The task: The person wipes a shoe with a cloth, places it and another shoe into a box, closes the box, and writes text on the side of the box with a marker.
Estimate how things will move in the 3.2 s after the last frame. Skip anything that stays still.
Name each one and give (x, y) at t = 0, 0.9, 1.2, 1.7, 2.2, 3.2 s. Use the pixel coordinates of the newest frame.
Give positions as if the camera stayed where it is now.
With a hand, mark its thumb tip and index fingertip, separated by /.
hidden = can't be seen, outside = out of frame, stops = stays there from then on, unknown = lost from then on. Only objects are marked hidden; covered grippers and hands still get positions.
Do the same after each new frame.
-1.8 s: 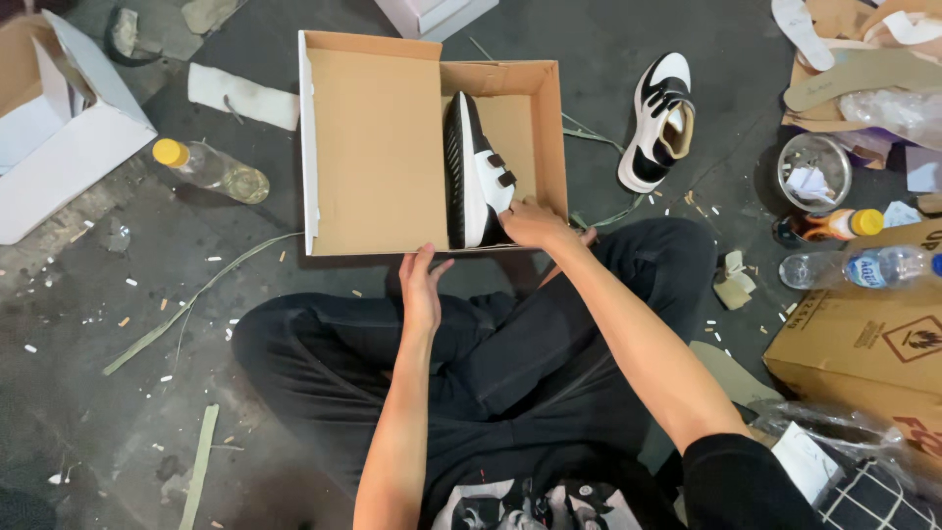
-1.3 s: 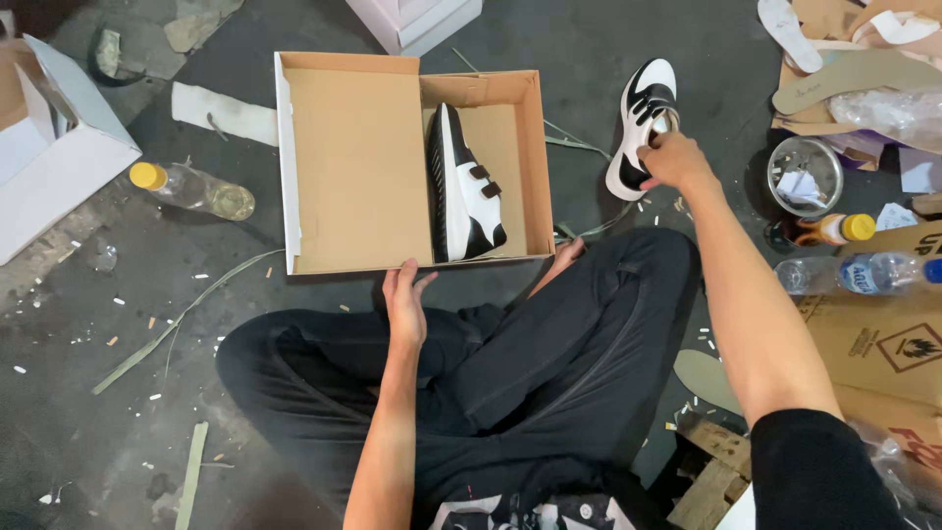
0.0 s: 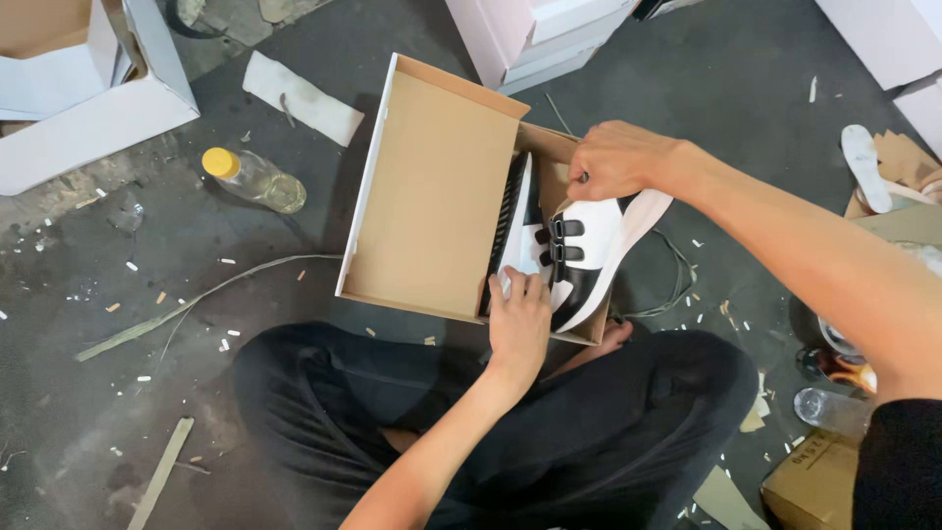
white cardboard shoebox with hinged lid: (493, 213) (493, 213) (493, 213) (547, 222) (537, 224) (537, 228)
black and white strap sneaker: (518, 233) (521, 238) (532, 253) hidden hidden hidden
left hand: (537, 305)/(533, 292) (526, 297)/(529, 286) (415, 323)/(374, 329) (564, 372)/(574, 334) (546, 366)/(563, 330) (524, 335)/(480, 293)
right hand: (565, 190)/(608, 185) (545, 209)/(554, 173) (669, 205)/(684, 178) (676, 201)/(652, 200) (612, 216)/(622, 205) (599, 256)/(585, 268)

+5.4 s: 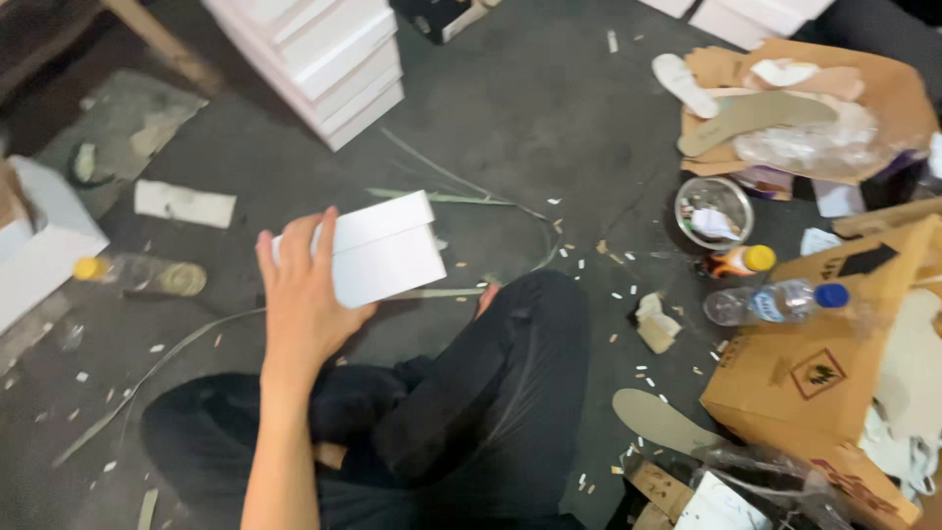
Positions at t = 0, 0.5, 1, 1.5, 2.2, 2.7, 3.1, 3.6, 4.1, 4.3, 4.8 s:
white cardboard shoebox with hinged lid: (368, 253) (367, 240) (349, 229) (356, 229) stops
black marker with white cap: hidden (497, 155) (466, 223) (476, 224) (482, 231) (484, 235) (483, 234) (488, 236) (492, 234) (496, 235) (486, 234)
left hand: (367, 303)/(332, 212) (378, 299)/(364, 211) (402, 272)/(365, 215) (374, 288)/(373, 218) (354, 283)/(372, 217) (356, 284)/(373, 219) (356, 286)/(373, 219) (361, 291)/(375, 220) (358, 286)/(374, 219) (360, 286)/(374, 219) (365, 294)/(375, 221)

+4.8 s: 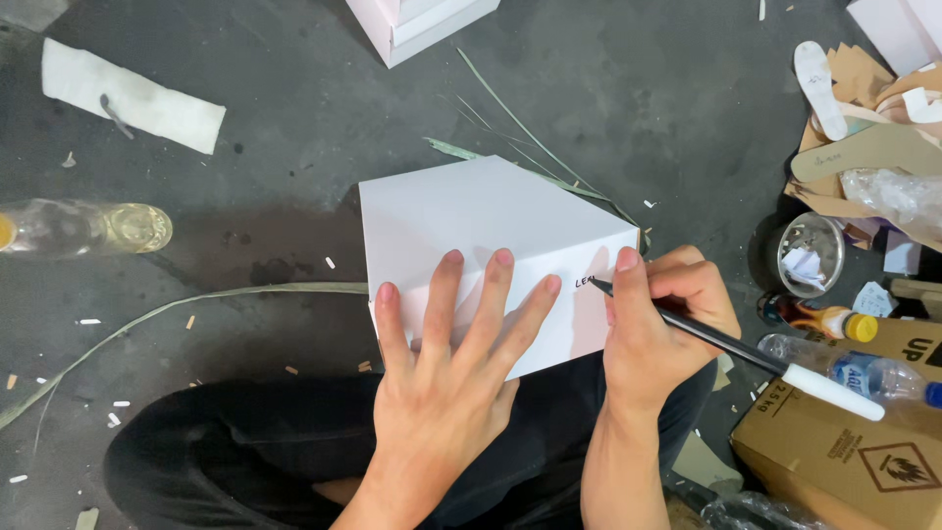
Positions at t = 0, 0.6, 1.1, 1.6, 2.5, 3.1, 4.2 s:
black marker with white cap: (736, 347) (746, 337) (743, 339) (748, 339) (760, 333) (755, 337) (764, 342)
right hand: (629, 249)/(646, 302) (650, 250)/(662, 306) (649, 247)/(660, 303) (657, 251)/(668, 307) (680, 244)/(686, 301) (672, 250)/(684, 302) (693, 255)/(698, 307)

